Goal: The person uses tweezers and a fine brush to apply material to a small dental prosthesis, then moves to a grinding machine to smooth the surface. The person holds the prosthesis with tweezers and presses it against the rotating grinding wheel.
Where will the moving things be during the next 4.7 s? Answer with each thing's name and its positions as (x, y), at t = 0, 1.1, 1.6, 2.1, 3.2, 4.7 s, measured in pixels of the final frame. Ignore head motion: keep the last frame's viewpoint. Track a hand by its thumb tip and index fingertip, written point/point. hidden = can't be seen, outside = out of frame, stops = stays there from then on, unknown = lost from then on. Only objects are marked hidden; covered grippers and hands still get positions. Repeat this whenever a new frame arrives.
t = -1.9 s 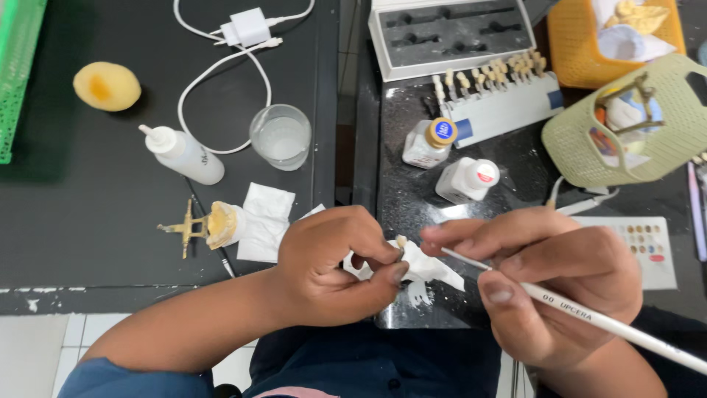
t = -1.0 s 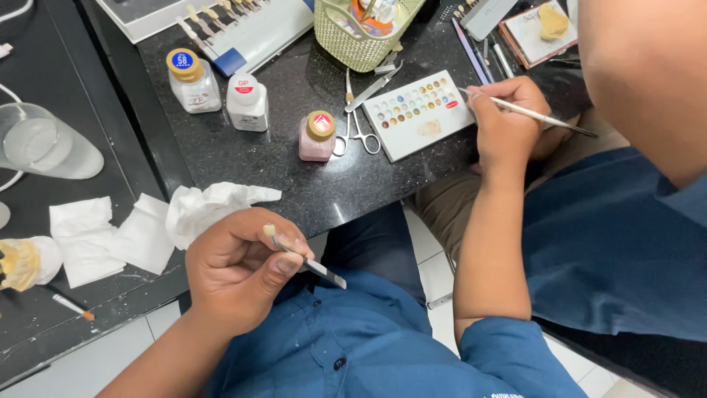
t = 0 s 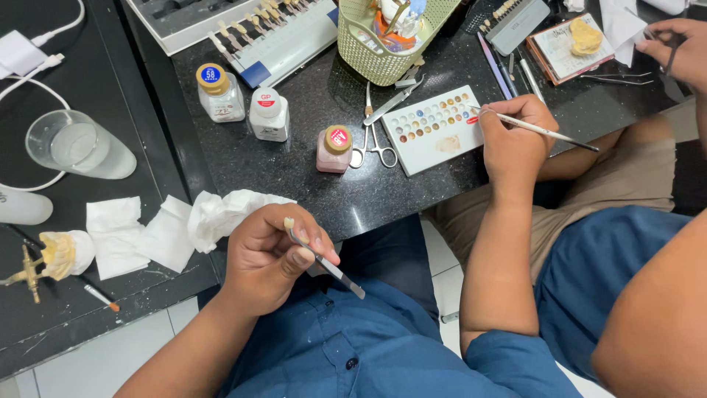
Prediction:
white-handled fine brush: (535, 128) (452, 357) (405, 362) (426, 354) (392, 330) (406, 345)
metal tweezers: (328, 265) outside outside (322, 345) (305, 361) (325, 371)
small ivory dental crown: (288, 223) (273, 393) outside (275, 331) (279, 273) (296, 285)
left hand: (306, 255)/(301, 241) outside outside (302, 355)/(296, 334) (285, 335)/(282, 320) (311, 345)/(296, 335)
right hand: (487, 111)/(492, 114) (418, 328)/(423, 319) (354, 385)/(370, 346) (361, 355)/(391, 329) (332, 306)/(339, 292) (341, 317)/(345, 312)

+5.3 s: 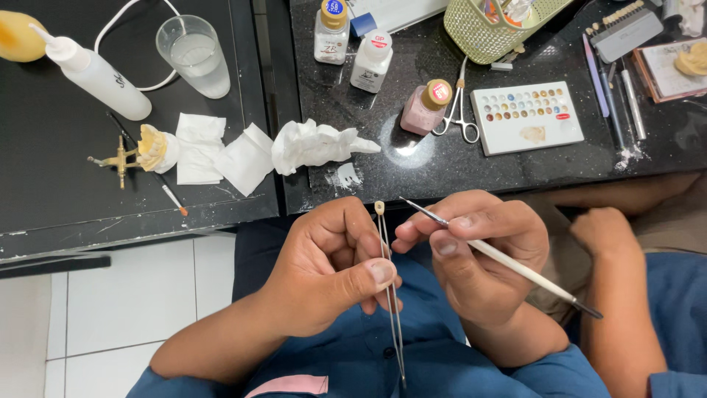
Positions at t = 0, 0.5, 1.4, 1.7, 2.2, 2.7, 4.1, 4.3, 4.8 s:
white-handled fine brush: (499, 256) (499, 273) (490, 290) (494, 294) (497, 294) (500, 297) (484, 305) (480, 305) (479, 310)
small ivory dental crown: (379, 207) (374, 212) (382, 210) (384, 212) (385, 214) (385, 215) (384, 223) stops
left hand: (381, 264)/(367, 255) (377, 271)/(360, 260) (381, 271)/(367, 260) (384, 272)/(370, 260) (386, 273)/(369, 260) (385, 272)/(369, 262) (390, 285)/(371, 272) stops
right hand: (445, 241)/(456, 230) (450, 251)/(466, 231) (431, 254)/(445, 245) (434, 257)/(448, 250) (433, 257)/(445, 245) (438, 260)/(453, 246) (433, 271)/(456, 255) (430, 272)/(441, 256) (425, 278)/(439, 261)

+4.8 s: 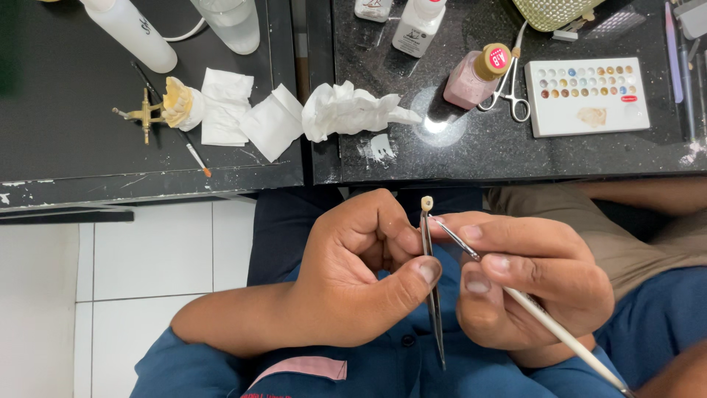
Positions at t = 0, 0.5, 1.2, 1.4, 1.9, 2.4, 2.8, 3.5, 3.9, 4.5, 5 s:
white-handled fine brush: (537, 311) (566, 283) (573, 275) (573, 271) (528, 303) (521, 306) (512, 311) (500, 316) stops
right hand: (473, 267)/(494, 251) (503, 250)/(520, 229) (512, 247)/(525, 228) (514, 246)/(530, 230) (468, 259)/(494, 247) (462, 265)/(492, 254) (454, 266)/(499, 258) (444, 268)/(497, 267) (442, 271)/(496, 272) (439, 273)/(493, 271) (441, 268)/(490, 269)

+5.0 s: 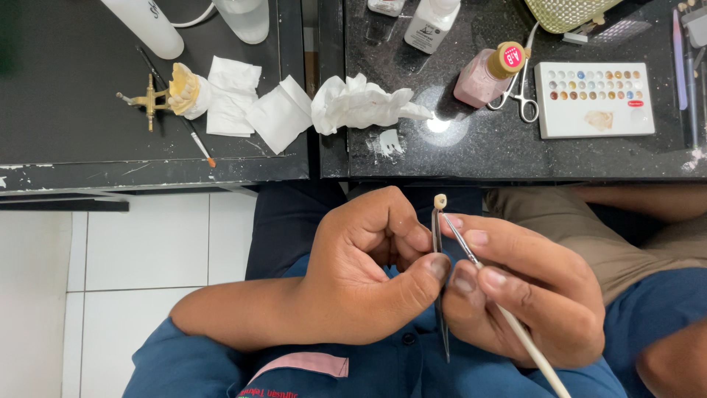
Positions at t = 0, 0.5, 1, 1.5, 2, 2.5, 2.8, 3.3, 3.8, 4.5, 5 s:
white-handled fine brush: (509, 316) (508, 317) (512, 316) (522, 326) (543, 327) (543, 327) (546, 329) (545, 327) (544, 325) (518, 319) (514, 318)
metal tweezers: (440, 285) (439, 285) (441, 286) (443, 296) (443, 305) (443, 307) (444, 309) (445, 309) (449, 296) (439, 281) (442, 280)
small ivory dental crown: (440, 201) (439, 202) (441, 203) (444, 207) (452, 213) (454, 217) (455, 218) (457, 220) (447, 209) (434, 205) (439, 206)
left hand: (437, 268)/(413, 252) (437, 269)/(412, 253) (438, 271)/(415, 254) (439, 273)/(418, 261) (442, 278)/(419, 268) (439, 280)/(420, 273) (442, 281)/(425, 271) (444, 284)/(425, 270) (442, 276)/(423, 258) (438, 267)/(410, 257) (442, 267)/(414, 257)
right hand: (453, 266)/(504, 269) (453, 268)/(505, 268) (460, 266)/(516, 267) (469, 279)/(530, 275) (488, 276)/(546, 269) (488, 277)/(546, 271) (492, 276)/(547, 270) (491, 270)/(548, 264) (488, 278)/(544, 269) (464, 272)/(514, 268) (463, 269)/(515, 268)

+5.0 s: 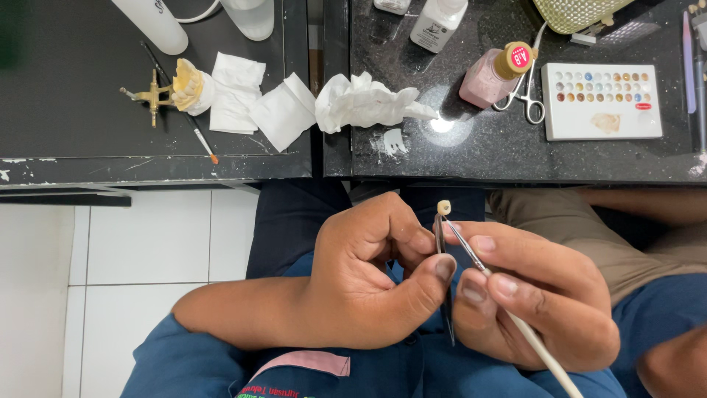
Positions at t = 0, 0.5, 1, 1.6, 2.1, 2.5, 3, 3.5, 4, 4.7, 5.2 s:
white-handled fine brush: (519, 322) (515, 324) (512, 322) (511, 320) (513, 320) (514, 319) (515, 321) (522, 314) (522, 321) (556, 324) (554, 324)
small ivory dental crown: (444, 207) (446, 206) (446, 205) (445, 203) (447, 203) (448, 204) (449, 205) (450, 206) (450, 207) (475, 206) (475, 210)
left hand: (445, 268)/(417, 258) (446, 265)/(420, 253) (445, 265)/(420, 253) (445, 264)/(420, 250) (445, 263)/(419, 249) (446, 263)/(420, 248) (448, 264)/(422, 250) (448, 267)/(424, 251) (448, 268)/(424, 252) (448, 260)/(439, 253) (446, 264)/(435, 260)
right hand: (467, 271)/(521, 271) (461, 277)/(515, 273) (456, 275)/(514, 274) (451, 267)/(504, 268) (452, 269)/(511, 268) (454, 270)/(522, 273) (457, 273)/(518, 274) (473, 271)/(541, 274) (472, 279)/(537, 279) (508, 271)/(571, 281) (508, 274)/(571, 282)

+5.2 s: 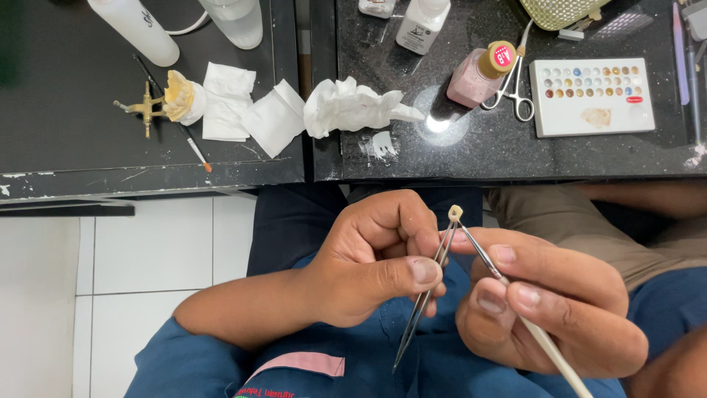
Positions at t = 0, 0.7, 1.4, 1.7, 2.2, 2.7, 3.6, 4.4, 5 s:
white-handled fine brush: (532, 325) (535, 328) (547, 328) (540, 329) (536, 331) (560, 336) (590, 324) (595, 331) (593, 333)
metal tweezers: (424, 295) (423, 298) (405, 294) (398, 287) (398, 291) (391, 284) (386, 291) stops
small ivory dental crown: (455, 212) (456, 215) (449, 212) (451, 214) (449, 219) (438, 218) (423, 262) (427, 261) (430, 263)
left hand: (428, 267)/(417, 263) (430, 270)/(418, 260) (414, 257)/(414, 257) (409, 255)/(407, 256) (407, 256)/(408, 263) (396, 256)/(404, 270) (384, 273)/(402, 282) (390, 273)/(399, 286) (392, 274)/(401, 285)
right hand: (488, 275)/(550, 282) (491, 276)/(550, 282) (498, 283)/(561, 281) (489, 276)/(552, 280) (486, 273)/(550, 279) (505, 288)/(559, 279) (508, 290)/(530, 274) (514, 298)/(537, 283) (512, 298)/(534, 283)

